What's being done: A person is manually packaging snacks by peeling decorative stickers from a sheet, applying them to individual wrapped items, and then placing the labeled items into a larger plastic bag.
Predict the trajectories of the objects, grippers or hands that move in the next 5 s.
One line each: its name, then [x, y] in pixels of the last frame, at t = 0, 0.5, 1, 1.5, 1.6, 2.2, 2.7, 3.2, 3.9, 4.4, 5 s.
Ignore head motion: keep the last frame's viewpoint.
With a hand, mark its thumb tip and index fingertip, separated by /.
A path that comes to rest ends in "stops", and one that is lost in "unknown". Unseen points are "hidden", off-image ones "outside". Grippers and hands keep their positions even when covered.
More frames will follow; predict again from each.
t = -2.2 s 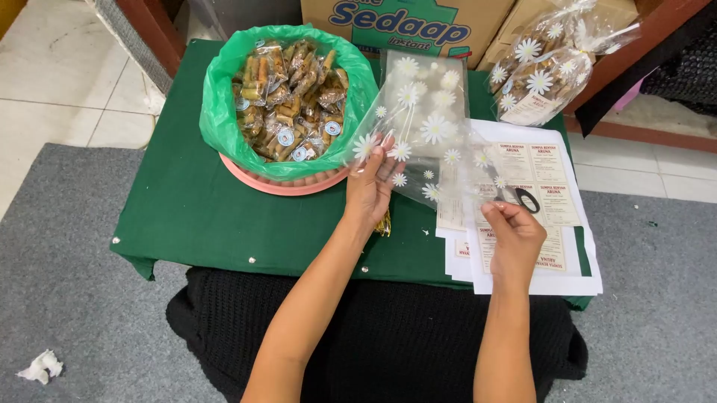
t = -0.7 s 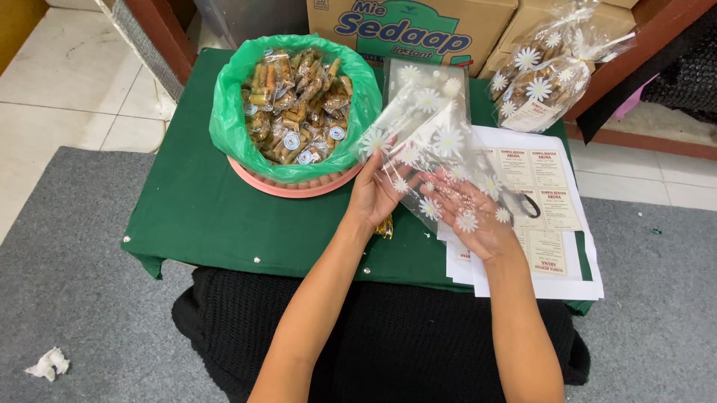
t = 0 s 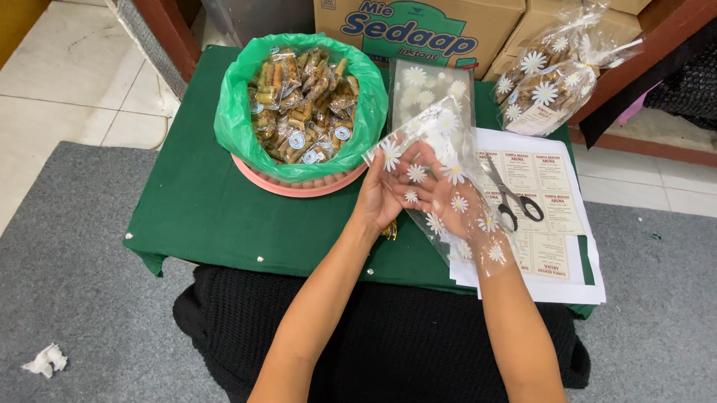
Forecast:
clear daisy-print plastic bag: [446, 179] [439, 172] [437, 169] [427, 159] [428, 157] [435, 154] [434, 155] [436, 153] [440, 140] [454, 171] [454, 175]
wrapped snack rolls with round sticker: hidden hidden hidden hidden hidden hidden [305, 140] [360, 146] [504, 214] [431, 186] [423, 164]
left hand: [379, 152]/[415, 156] [370, 144]/[404, 138] [373, 144]/[408, 145] [365, 139]/[395, 132] [364, 140]/[395, 133] [378, 146]/[398, 146] [376, 146]/[402, 144] [376, 148]/[395, 148] [374, 133]/[393, 132] [388, 134]/[416, 124] [403, 138]/[422, 151]
right hand: [449, 166]/[420, 148] [435, 189]/[425, 166] [399, 188]/[407, 164] [449, 213]/[432, 186] [463, 221]/[451, 206] [342, 160]/[342, 155] [296, 160]/[291, 143] [389, 155]/[397, 127] [521, 229]/[526, 214] [430, 193]/[441, 188] [421, 171]/[433, 154]

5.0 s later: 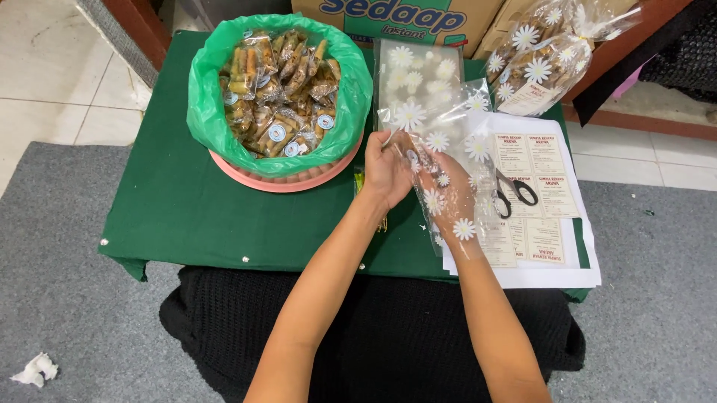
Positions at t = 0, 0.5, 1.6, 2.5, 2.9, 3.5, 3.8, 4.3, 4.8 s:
clear daisy-print plastic bag: [443, 166] [439, 168] [425, 186] [428, 184] [426, 187] [423, 181] stops
wrapped snack rolls with round sticker: [409, 154] [413, 158] [395, 159] [389, 150] stops
wrapped snack rolls with round sticker: [272, 135] [272, 135] [272, 135] [272, 135] [272, 135] [272, 135] [279, 135] [290, 133] [303, 131]
left hand: [388, 127]/[408, 139] [421, 144]/[413, 135] [394, 148]/[382, 142] [398, 148]/[375, 136] [394, 140]/[366, 125] [378, 155]/[367, 139] [300, 133]/[303, 118] [281, 143]/[277, 137] [291, 150]/[288, 132]
right hand: [407, 163]/[419, 144] [405, 164]/[411, 147] [387, 177]/[393, 157] [414, 217]/[409, 190] [427, 264]/[423, 257] [407, 189]/[406, 189] [328, 142]/[321, 140] [292, 134]/[293, 103] [307, 139]/[304, 125]

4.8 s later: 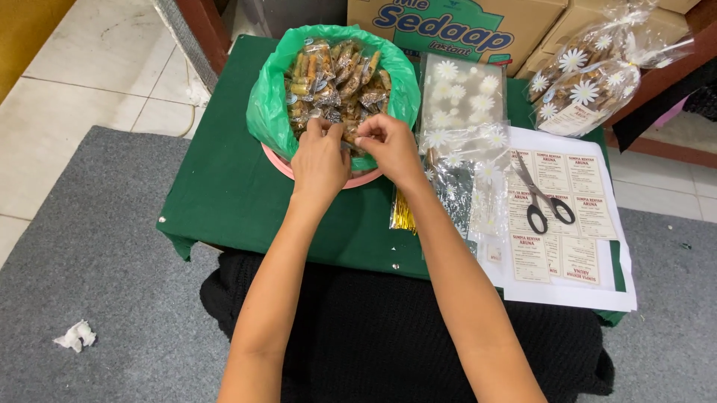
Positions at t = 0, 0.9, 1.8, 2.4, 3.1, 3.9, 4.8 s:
clear daisy-print plastic bag: [465, 188] [469, 195] [462, 167] [465, 165] [469, 153] [463, 154] [464, 164]
wrapped snack rolls with round sticker: [431, 156] [438, 160] [437, 136] stops
wrapped snack rolls with round sticker: [354, 135] [497, 155] [492, 126] [482, 242] [460, 204] [447, 164] [454, 147]
left hand: [342, 152]/[342, 135] [440, 167]/[436, 143] [439, 134]/[432, 119] [441, 237]/[452, 176] [456, 198]/[453, 199] [427, 168]/[428, 154] [434, 142]/[428, 134]
right hand: [358, 143]/[356, 129] [511, 169]/[518, 162] [502, 137]/[505, 129] [502, 253]/[496, 252] [454, 236]/[453, 213] [442, 189]/[450, 165] [465, 171]/[455, 151]

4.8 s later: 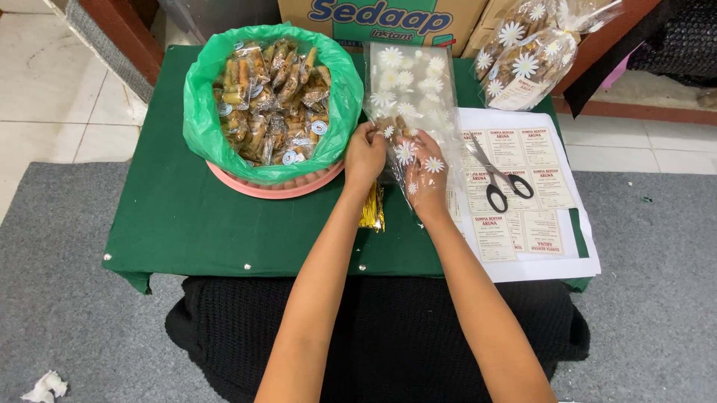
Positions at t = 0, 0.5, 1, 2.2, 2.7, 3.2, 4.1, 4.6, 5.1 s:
wrapped snack rolls with round sticker: [399, 137] [394, 136] [393, 138] [394, 144] [396, 141] [389, 131] [386, 124] stops
left hand: [380, 134]/[375, 126] [381, 138]/[384, 130] [380, 123]/[376, 125] [369, 129]/[371, 125] [380, 132]/[370, 125] [388, 127]/[373, 113] [390, 126]/[379, 106] [390, 126]/[377, 106] [386, 126]/[372, 106]
right hand: [414, 159]/[400, 140] [390, 140]/[396, 122] [406, 137]/[406, 125] [394, 157]/[395, 132] [399, 151]/[404, 132] [387, 151]/[393, 122] [397, 167]/[395, 130] [401, 219]/[400, 188] [358, 144]/[347, 134]

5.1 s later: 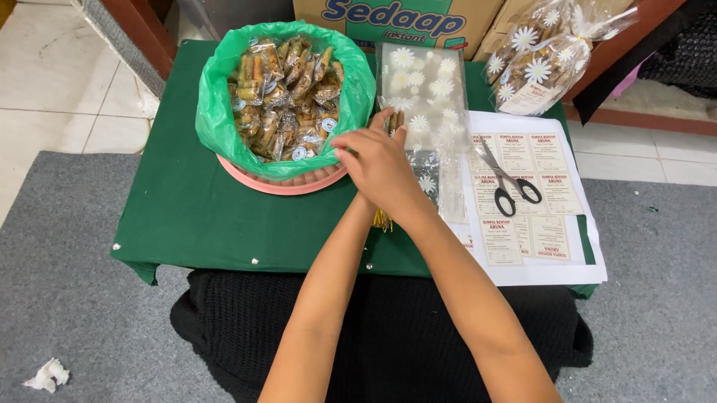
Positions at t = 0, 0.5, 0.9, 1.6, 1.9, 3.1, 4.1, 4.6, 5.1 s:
wrapped snack rolls with round sticker: [326, 123] [331, 121] [334, 118] [451, 177] [433, 246] [411, 153] [410, 138] [407, 138] [402, 133]
left hand: [397, 129]/[383, 108] [382, 128]/[371, 107] [392, 125]/[381, 105] [405, 131]/[393, 114] [405, 132]/[394, 115] [406, 131]/[393, 115] [397, 131]/[392, 113] [387, 140]/[411, 126] [383, 142]/[410, 131]
right hand: [370, 145]/[359, 135] [404, 132]/[381, 108] [328, 132]/[328, 119] [461, 174]/[450, 164] [430, 261]/[442, 226] [415, 167]/[418, 149] [407, 155]/[408, 123] [413, 153]/[413, 129] [422, 185]/[423, 164]

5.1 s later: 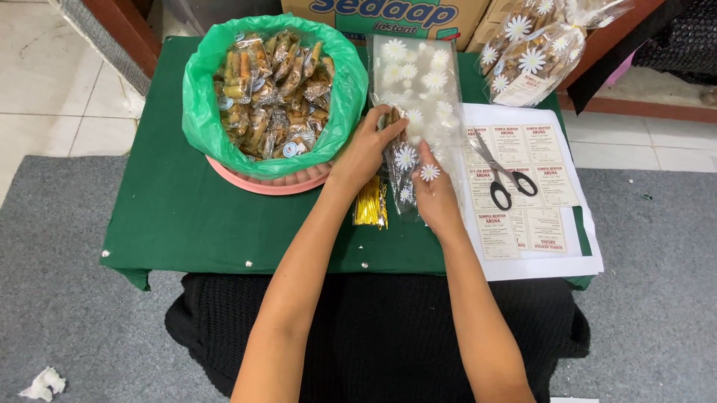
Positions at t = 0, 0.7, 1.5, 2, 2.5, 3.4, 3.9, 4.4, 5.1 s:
wrapped snack rolls with round sticker: [294, 146] [294, 146] [394, 144] [453, 243] [427, 198] [418, 143] stops
left hand: [378, 135]/[405, 123] [407, 128]/[396, 109] [401, 144]/[396, 112] [385, 138]/[404, 121] [383, 138]/[405, 122] [386, 137]/[403, 119] [396, 135]/[405, 120] [399, 134]/[408, 115] [401, 131]/[405, 112]
right hand: [419, 178]/[420, 156] [309, 134]/[304, 126] [413, 141]/[414, 134] [477, 247]/[469, 250] [419, 226]/[424, 200] [413, 167]/[419, 145] [410, 152]/[403, 140] [414, 145]/[429, 118] [420, 145]/[413, 122]

